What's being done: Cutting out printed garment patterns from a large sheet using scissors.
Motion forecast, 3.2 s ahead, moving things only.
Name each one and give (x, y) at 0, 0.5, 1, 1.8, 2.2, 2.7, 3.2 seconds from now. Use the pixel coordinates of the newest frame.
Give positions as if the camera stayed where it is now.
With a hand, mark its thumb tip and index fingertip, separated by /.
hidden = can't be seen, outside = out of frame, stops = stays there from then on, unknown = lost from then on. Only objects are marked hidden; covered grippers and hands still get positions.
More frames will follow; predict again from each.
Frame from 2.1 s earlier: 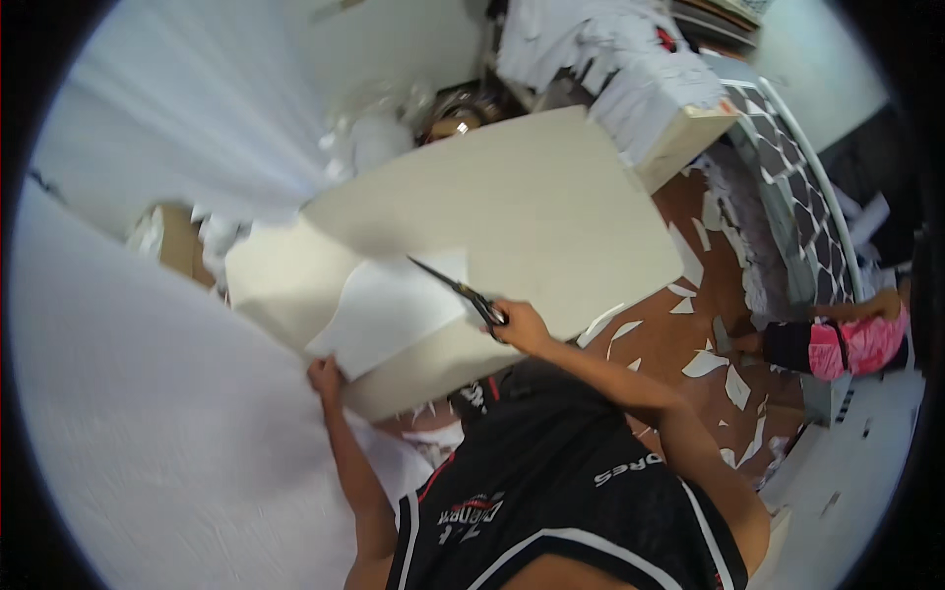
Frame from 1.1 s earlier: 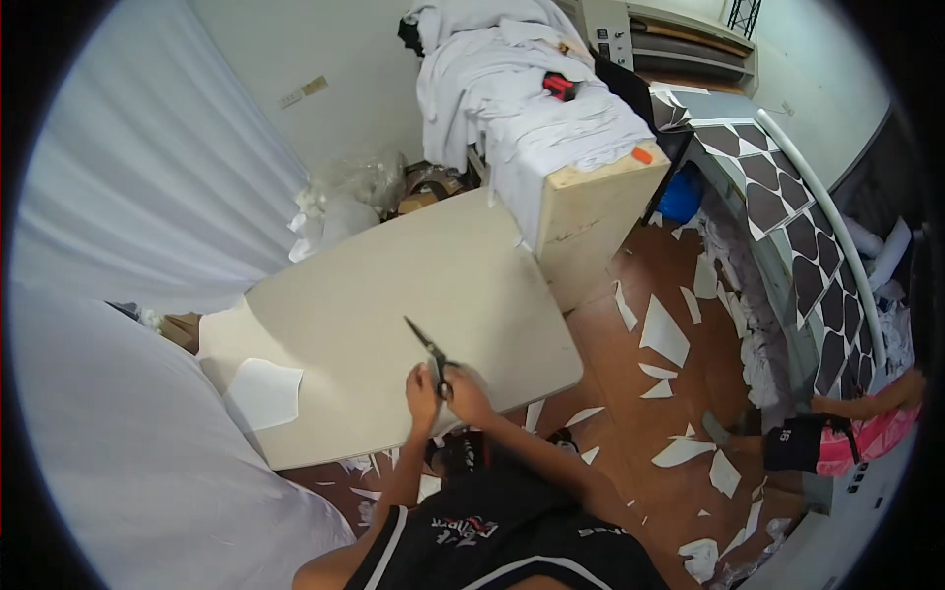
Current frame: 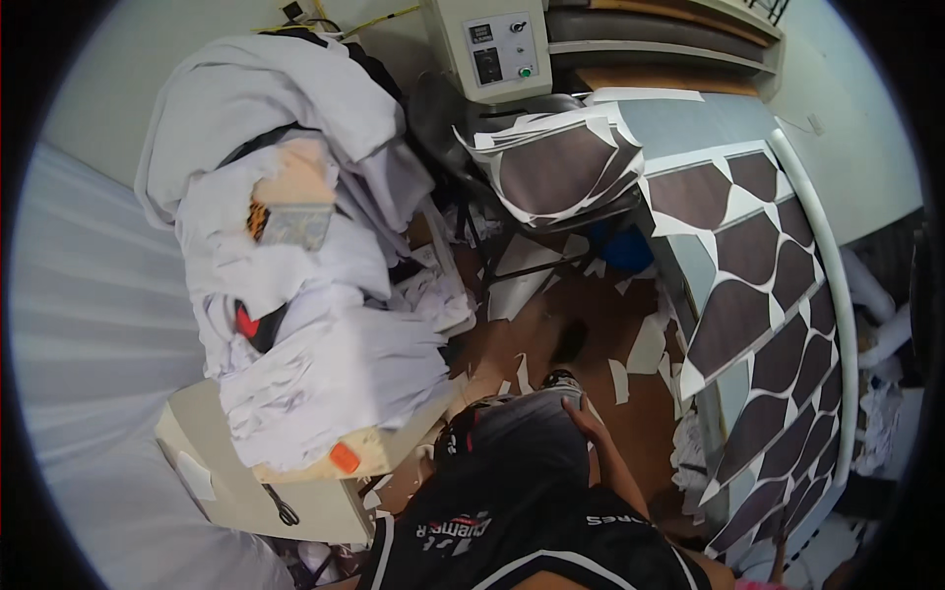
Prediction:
stack of dark printed pattern sheets: (558, 171) (558, 171) (537, 194) (545, 202) (549, 201) (562, 184) (580, 177)
left hand: (423, 453)/(422, 449) (539, 239)/(539, 241) (512, 164)/(496, 139) (526, 157)/(513, 153) (525, 150)/(516, 156) (543, 142)/(536, 143) (562, 146)/(546, 139)
right hand: (560, 397)/(581, 389) (644, 168)/(645, 171) (598, 134)/(604, 123) (592, 149)/(594, 150) (599, 146)/(598, 145) (612, 149)/(609, 145) (621, 130)/(621, 130)

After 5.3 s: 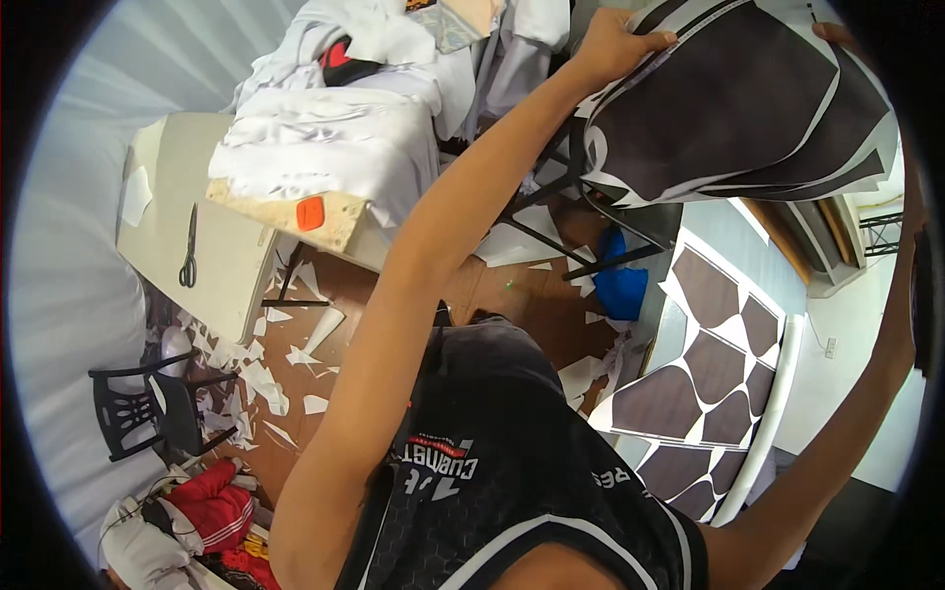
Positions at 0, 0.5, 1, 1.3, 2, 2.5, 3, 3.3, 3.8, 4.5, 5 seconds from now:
large black scissors: (191, 251) (191, 251) (191, 251) (191, 251) (191, 251) (191, 251) (211, 260) (246, 291) (246, 316) (178, 268) (178, 267)
stack of dark printed pattern sheets: (731, 106) (741, 147) (284, 176) (193, 221) (229, 171) (254, 159) (259, 152) stops
dark printed sleeve pattern piece: hidden hidden hidden hidden hidden hidden (239, 166) (246, 167) (228, 171) (197, 180) (197, 183)
left hand: (680, 42)/(661, 39) outside (110, 192)/(129, 181) (126, 225)/(137, 224) (223, 183)/(231, 180) (236, 169)/(245, 169) (223, 206)/(226, 204) (261, 233)/(261, 247) (199, 240)/(199, 244) (181, 248)/(181, 234) (182, 248)/(180, 235)

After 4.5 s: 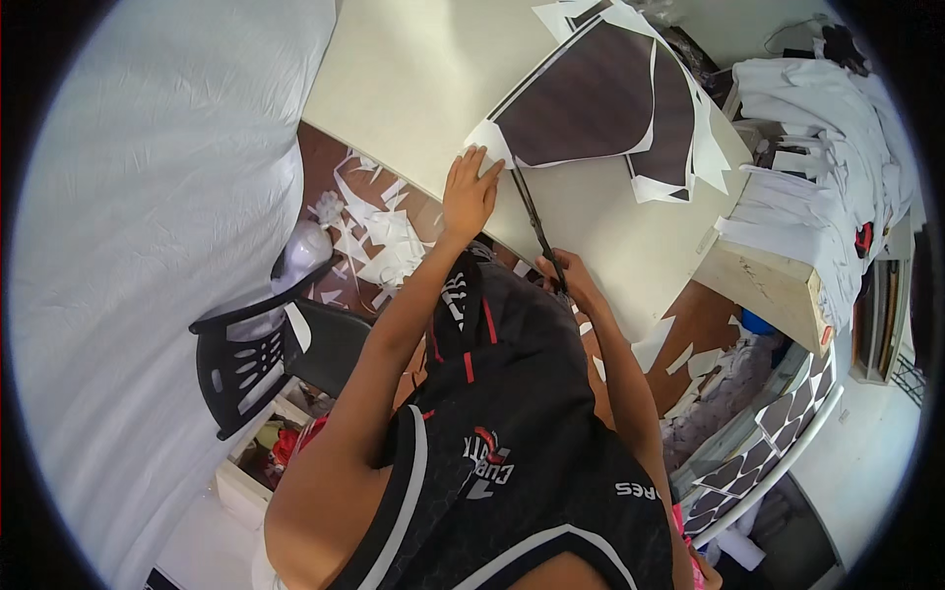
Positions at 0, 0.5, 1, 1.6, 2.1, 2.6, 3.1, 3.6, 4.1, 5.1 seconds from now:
large black scissors: (539, 233) (543, 233) (539, 228) (533, 224) (527, 215) (523, 193) (519, 181) (597, 253) (590, 265) (532, 223)
dark printed sleeve pattern piece: (582, 100) (576, 103) (580, 106) (581, 111) (579, 112) (575, 105) (574, 98) (570, 88) (515, 97) (524, 117)
left hand: (493, 180)/(500, 159) (493, 180)/(498, 160) (493, 181)/(498, 161) (492, 184)/(501, 166) (491, 186)/(501, 168) (490, 184)/(495, 169) (491, 189)/(494, 176) (550, 193)/(548, 161) (504, 178)/(505, 149) (466, 181)/(471, 166)
right hand: (537, 260)/(541, 272) (544, 264)/(554, 278) (533, 258)/(546, 271) (525, 254)/(542, 269) (518, 245)/(535, 260) (518, 223)/(542, 238) (521, 215)/(545, 226) (580, 294)/(595, 308) (579, 300)/(591, 314) (539, 256)/(557, 264)

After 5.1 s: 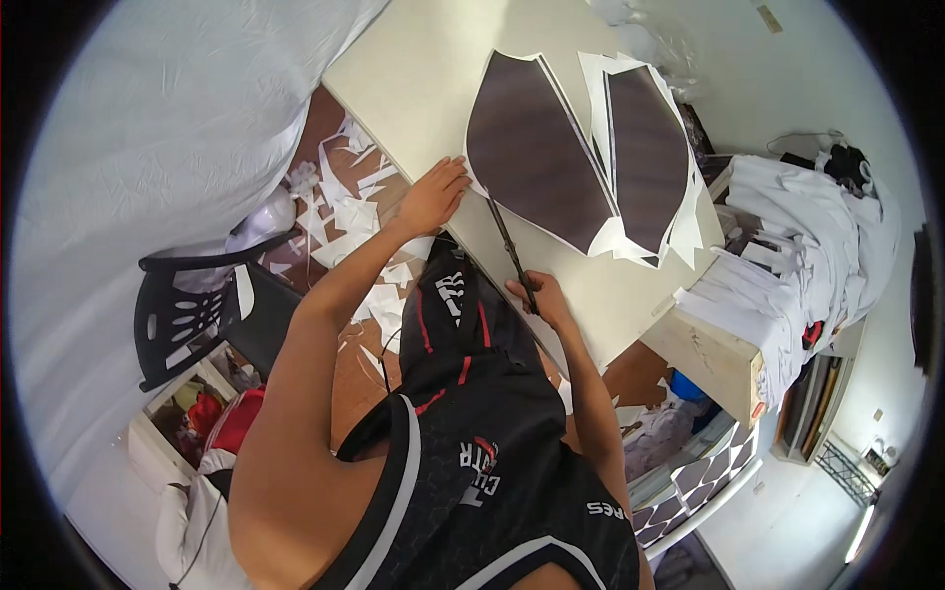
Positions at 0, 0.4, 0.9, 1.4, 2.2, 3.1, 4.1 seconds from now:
large black scissors: (511, 251) (512, 243) (505, 234) (486, 230) (494, 217) (482, 206) (576, 322)
dark printed sleeve pattern piece: (534, 150) (529, 150) (529, 151) (528, 134) (512, 129) (523, 128) (495, 122)
left hand: (459, 194)/(469, 180) (457, 198)/(468, 182) (454, 200)/(468, 182) (457, 202)/(468, 189) (458, 202)/(466, 186) (458, 209)/(471, 195) (541, 242)/(561, 224)
right hand: (507, 283)/(521, 295) (513, 279)/(532, 287) (502, 267)/(521, 279) (478, 264)/(491, 279) (495, 253)/(512, 262) (478, 241)/(495, 256) (548, 341)/(545, 360)

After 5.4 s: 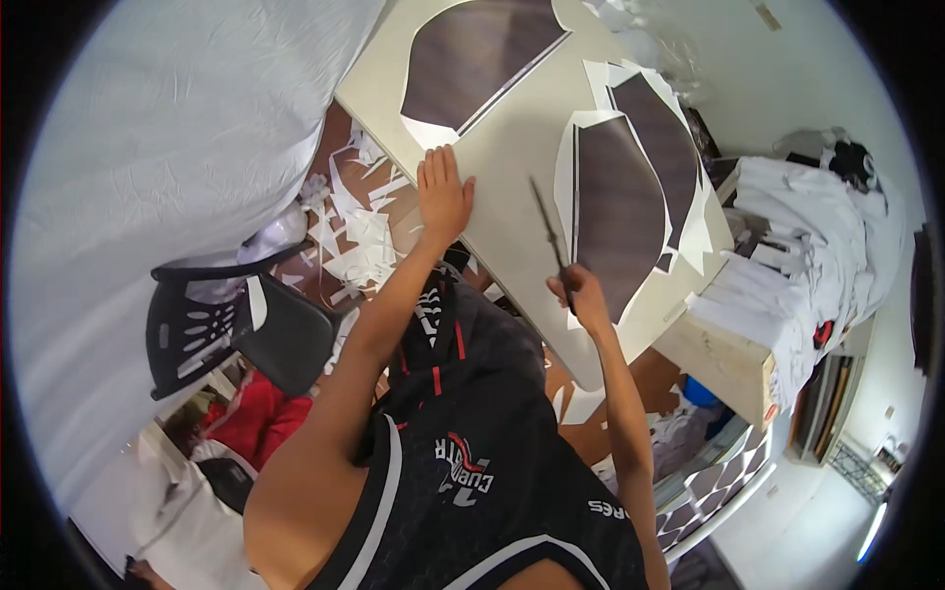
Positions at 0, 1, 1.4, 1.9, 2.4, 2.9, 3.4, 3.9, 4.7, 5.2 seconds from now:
large black scissors: (554, 240) (489, 174) (479, 162) (466, 155) (447, 147) (558, 261) (585, 346) (518, 298) (515, 273) (513, 262)
dark printed sleeve pattern piece: (475, 59) (446, 68) (443, 65) (435, 62) (445, 58) (490, 38) stops
dark printed sleeve pattern piece: (616, 214) (616, 214) (616, 214) (616, 214) (616, 214) (616, 214) (616, 214) (567, 191) stops
left hand: (473, 180)/(450, 147) (432, 156)/(410, 140) (432, 158)/(412, 140) (432, 162)/(415, 141) (431, 170)/(419, 145) (433, 119)/(428, 103) (561, 258)/(572, 235) (510, 199)/(516, 176) (513, 191)/(510, 157) (511, 189)/(510, 155)
right hand: (550, 277)/(564, 283) (501, 202)/(525, 205) (498, 188)/(522, 189) (484, 180)/(511, 179) (460, 174)/(489, 175) (539, 304)/(554, 318) (554, 371)/(552, 380) (511, 332)/(514, 347) (498, 298)/(503, 313) (495, 283)/(497, 303)

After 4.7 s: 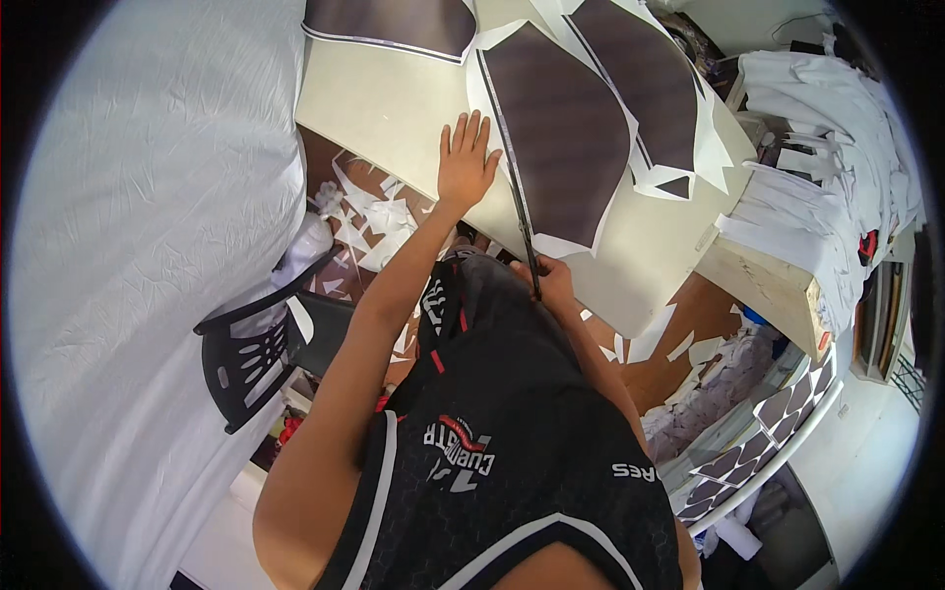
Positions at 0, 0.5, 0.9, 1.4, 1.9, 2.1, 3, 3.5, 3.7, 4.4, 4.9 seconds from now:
large black scissors: (526, 233) (520, 223) (517, 211) (526, 235) (520, 225) (516, 212) (503, 140) (554, 242) (547, 240) (494, 246) (484, 235)
dark printed sleeve pattern piece: (555, 136) (556, 137) (558, 146) (559, 157) (559, 155) (559, 151) (562, 127) (567, 157) (565, 156) (589, 157) (588, 150)
long white paper offcut strip: hidden hidden hidden hidden hidden hidden (476, 152) (459, 169) (459, 169) hidden hidden
right hand: (513, 263)/(524, 276) (506, 250)/(516, 267) (503, 235)/(516, 252) (512, 261)/(525, 275) (508, 252)/(519, 268) (502, 239)/(517, 257) (493, 174)/(512, 195) (534, 279)/(549, 297) (525, 277)/(537, 296) (476, 278)/(483, 297) (463, 258)/(470, 279)

